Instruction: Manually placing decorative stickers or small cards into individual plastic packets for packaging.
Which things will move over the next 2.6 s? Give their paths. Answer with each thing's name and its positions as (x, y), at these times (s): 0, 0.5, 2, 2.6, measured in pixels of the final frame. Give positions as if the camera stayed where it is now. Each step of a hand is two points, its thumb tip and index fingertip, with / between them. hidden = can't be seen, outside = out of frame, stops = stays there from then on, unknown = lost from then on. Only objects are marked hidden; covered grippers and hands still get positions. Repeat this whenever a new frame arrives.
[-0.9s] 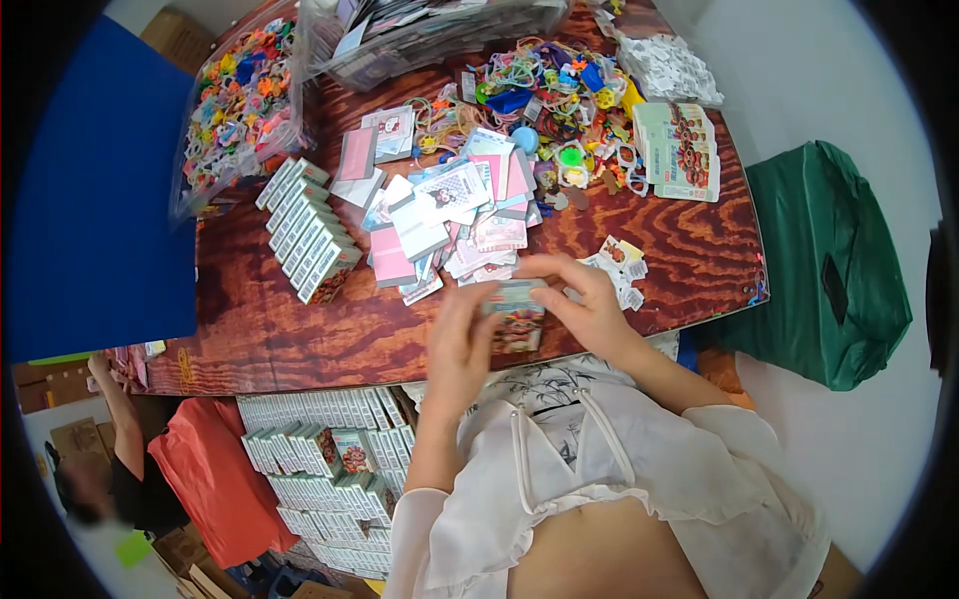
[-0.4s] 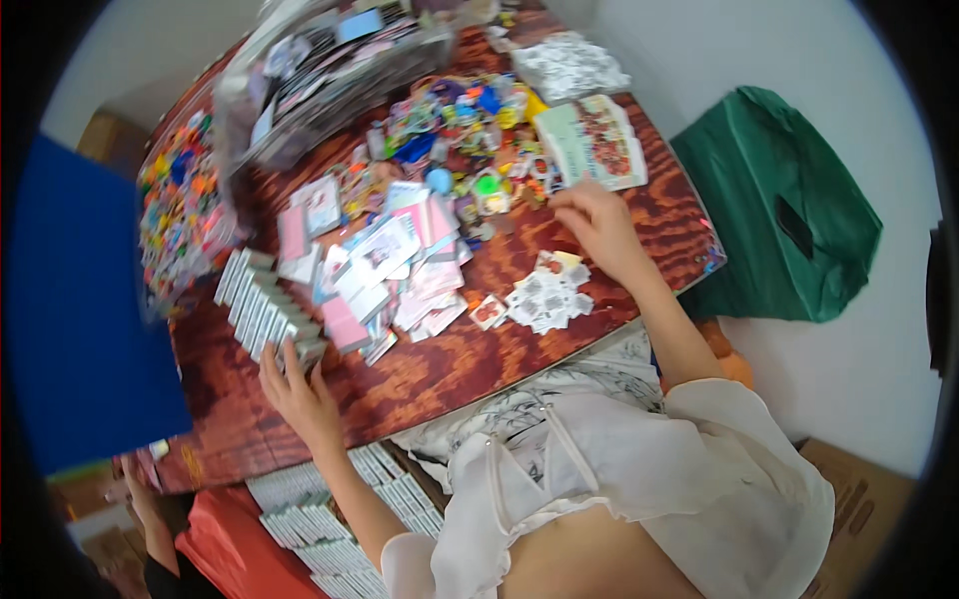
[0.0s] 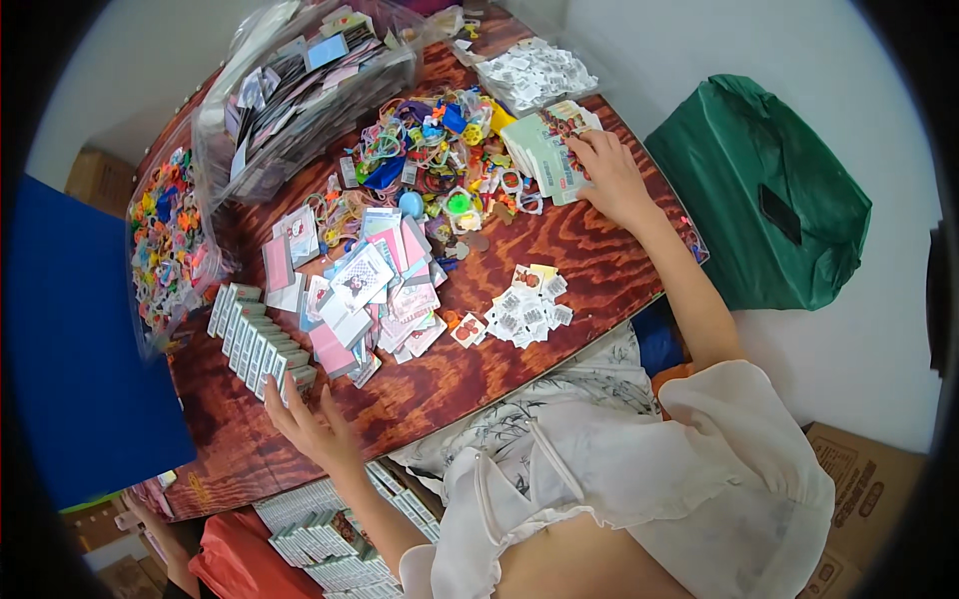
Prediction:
green printed carton with open flaps: (562, 154) (507, 337) (476, 365) (482, 371)
left hand: (319, 391)/(285, 373) (501, 375)/(470, 319) (465, 376)/(437, 340) (471, 381)/(429, 333)
right hand: (586, 191)/(571, 143) (535, 316)/(532, 312) (482, 339)/(478, 323) (472, 333)/(474, 328)

